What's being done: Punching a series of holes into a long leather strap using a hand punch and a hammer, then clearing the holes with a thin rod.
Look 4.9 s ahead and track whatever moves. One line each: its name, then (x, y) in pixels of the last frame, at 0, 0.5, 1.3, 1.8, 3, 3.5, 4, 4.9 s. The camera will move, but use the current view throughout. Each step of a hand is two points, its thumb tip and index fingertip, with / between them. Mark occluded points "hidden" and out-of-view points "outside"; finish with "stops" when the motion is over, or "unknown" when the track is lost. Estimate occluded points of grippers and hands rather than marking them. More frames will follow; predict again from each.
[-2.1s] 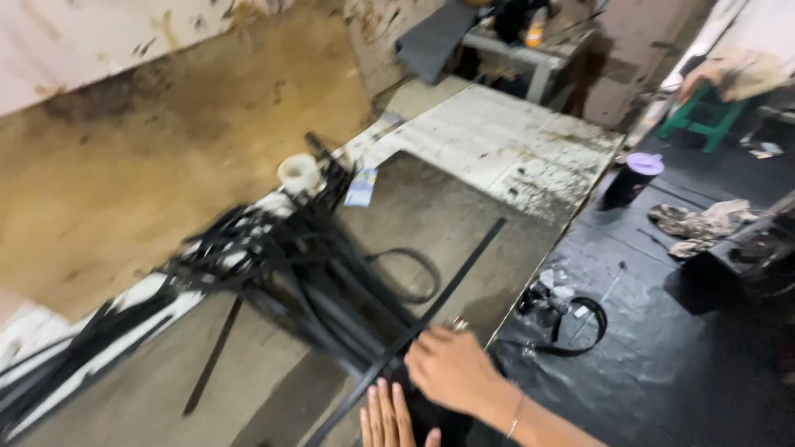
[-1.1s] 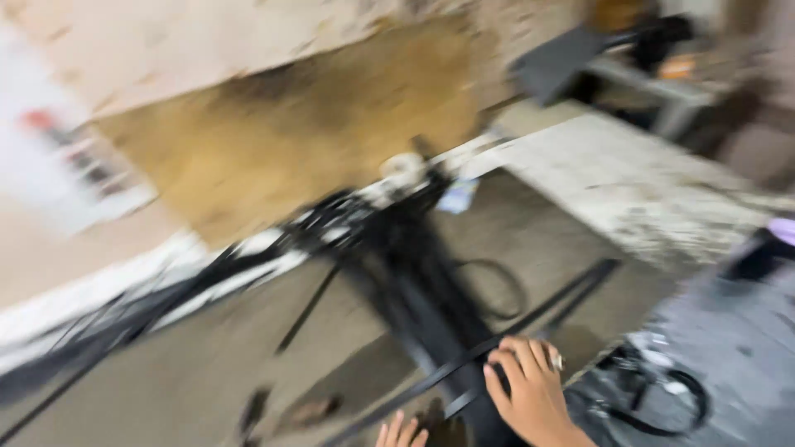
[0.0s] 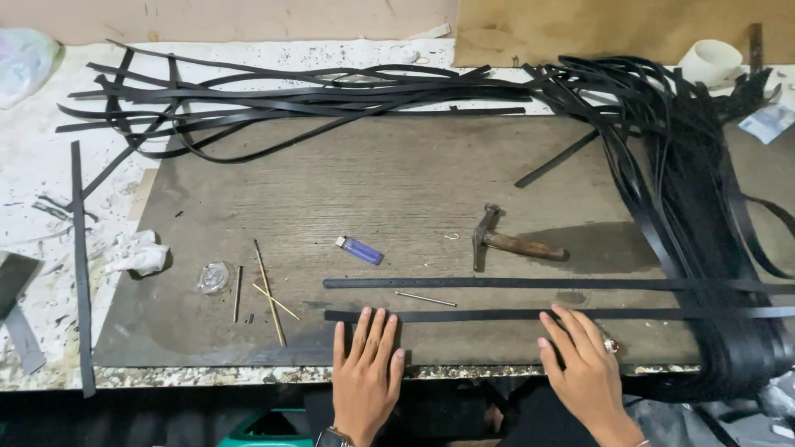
long black leather strap: (627, 314) (629, 299) (612, 306) (614, 305) (608, 307) (609, 301) (623, 298) (635, 296)
steel hand punch: (426, 298) (426, 298) (413, 294) (413, 290) (406, 257) stops
left hand: (403, 352)/(395, 316) (409, 345)/(399, 307) (408, 342)/(398, 306) (408, 341)/(398, 305) (406, 340)/(397, 304) (410, 343)/(398, 303) (395, 330)/(396, 309) (406, 312)/(402, 285)
right hand: (543, 342)/(543, 316) (547, 329)/(546, 304) (434, 289)/(441, 296) (421, 293)/(428, 287) (407, 257)/(411, 254) (446, 297)/(441, 277) (493, 304)/(493, 282) (497, 302)/(496, 292)

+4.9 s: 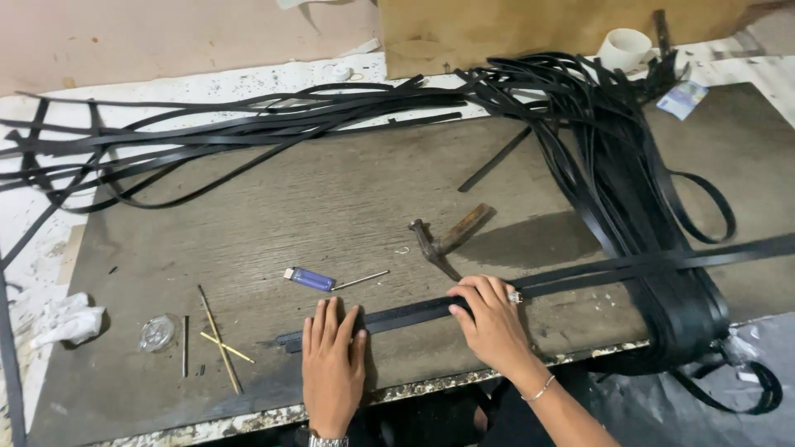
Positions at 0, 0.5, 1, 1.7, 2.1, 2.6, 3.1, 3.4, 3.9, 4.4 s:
long black leather strap: (578, 282) (579, 283) (569, 290) (551, 294) (550, 295) (550, 295) (551, 296) hidden hidden hidden
black leather strap with holes: (578, 271) (579, 278) (568, 287) (549, 292) (547, 293) (548, 294) (549, 294) (544, 297) (544, 295) (551, 292)
left hand: (363, 333)/(356, 306) (361, 337)/(355, 328) (365, 337)/(368, 326) (314, 343)/(313, 319) (314, 343)/(312, 333) (301, 345)/(309, 340) (290, 349)/(288, 327) (275, 354)/(278, 336) (327, 359)/(331, 343) (371, 339)/(372, 324)
right hand: (452, 308)/(451, 297) (456, 311)/(454, 314) (456, 318)/(446, 305) stops

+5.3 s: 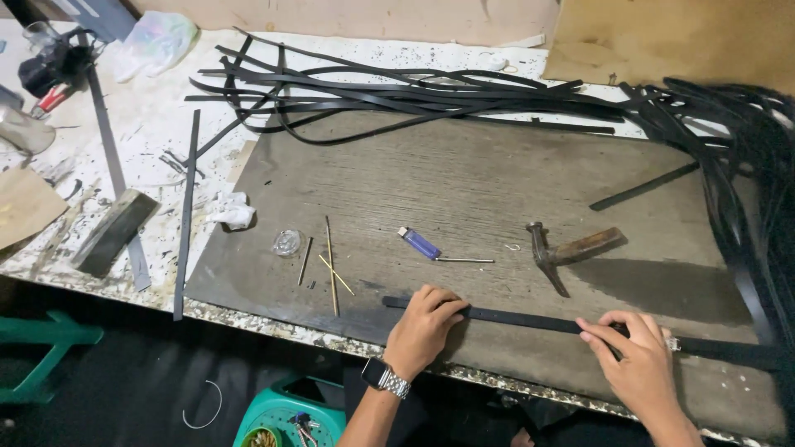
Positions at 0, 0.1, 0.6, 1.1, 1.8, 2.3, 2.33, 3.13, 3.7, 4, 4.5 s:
black leather strap with holes: (689, 346) (686, 346) (680, 342) (682, 342) (751, 351) (732, 349) (732, 350) (722, 351) (694, 342) stops
left hand: (459, 315)/(463, 302) (459, 315)/(464, 301) (459, 315)/(465, 299) (459, 313)/(464, 301) (452, 314)/(461, 302) (441, 312)/(452, 301) (441, 311)/(451, 302) (436, 309)/(438, 305) (438, 303)/(432, 311) (437, 304)/(432, 312) (437, 305)/(439, 304)
right hand: (587, 338)/(580, 324) (579, 336)/(572, 324) (573, 333)/(566, 322) (571, 334)/(563, 321) (632, 342)/(625, 327) (635, 343)/(629, 328) (636, 342)/(629, 328) (643, 346)/(635, 332) (651, 345)/(651, 338) (650, 346)/(644, 333) (645, 346)/(641, 333)

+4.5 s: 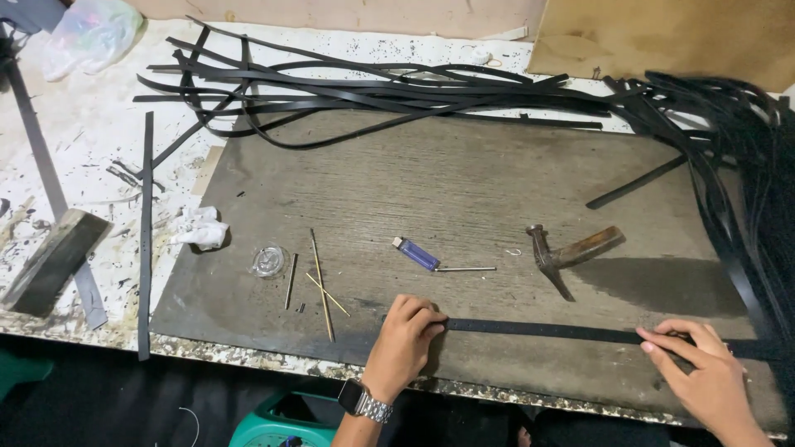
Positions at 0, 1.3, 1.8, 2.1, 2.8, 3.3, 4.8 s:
black leather strap with holes: (702, 344) (662, 348) (674, 351) (665, 350) (674, 346) (676, 344) (710, 342)
long thin yellowish rod: (322, 284) (467, 241) (494, 297) (475, 310) (507, 301) (528, 297) (565, 298)
right hand: (649, 347)/(643, 333) (434, 278)/(429, 283) (464, 320)/(463, 320) (457, 324)/(458, 327) (478, 322)/(476, 324) (499, 315)/(495, 317) (532, 320)/(523, 320)

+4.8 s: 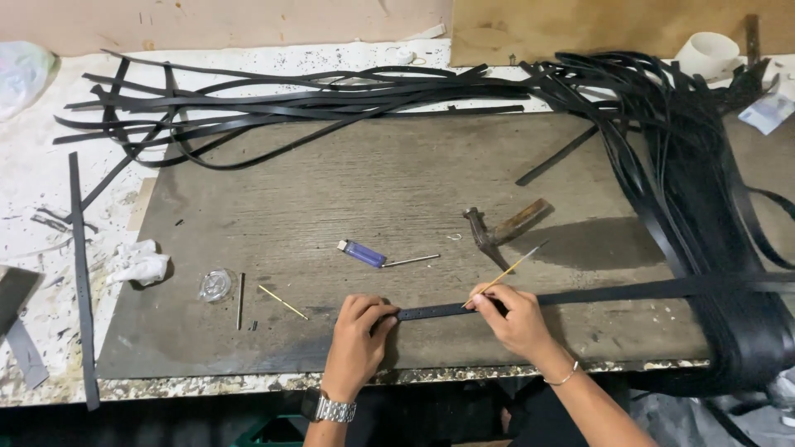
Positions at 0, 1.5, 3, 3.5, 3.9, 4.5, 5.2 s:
long thin yellowish rod: (503, 273) (521, 266) (548, 270) (543, 281) (579, 262) (566, 273) (642, 265)
left hand: (393, 317)/(395, 309) (395, 318)/(396, 308) (392, 318)/(393, 308) (392, 318)/(393, 310) (391, 317)/(394, 308) (389, 318)/(392, 309) (382, 307)/(383, 294)
right hand: (477, 299)/(470, 300) (501, 287)/(494, 292) (527, 290)/(518, 291) (526, 299)/(521, 301) (552, 284)/(539, 290) (545, 292)/(535, 294) (594, 284)/(580, 288)

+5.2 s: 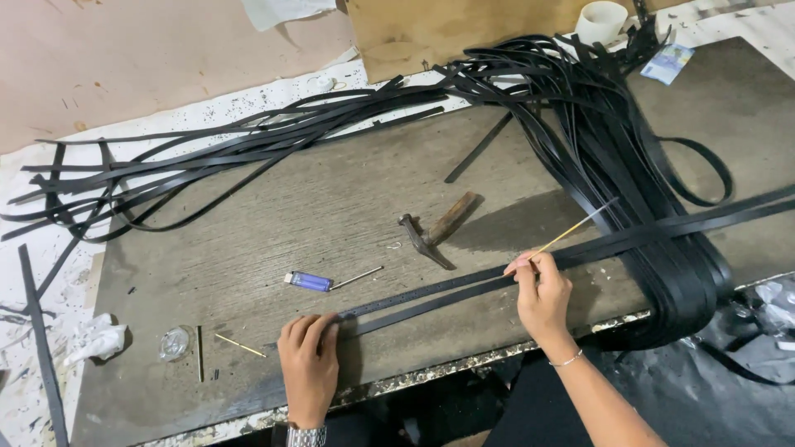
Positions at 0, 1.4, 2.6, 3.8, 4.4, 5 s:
long black leather strap: (578, 261) (499, 281) (576, 262) (430, 184) stops
long thin yellowish rod: (564, 235) (265, 300) stops
left hand: (334, 328)/(333, 315) (266, 366)/(271, 350) (420, 343)/(422, 328) (411, 322)/(396, 303) (352, 331)/(355, 315) (367, 281)/(363, 273)
right hand: (523, 262)/(514, 269) (301, 348)/(292, 327) (465, 353)/(462, 329) (386, 257)/(370, 249) (410, 343)/(394, 303) (406, 345)/(393, 302)

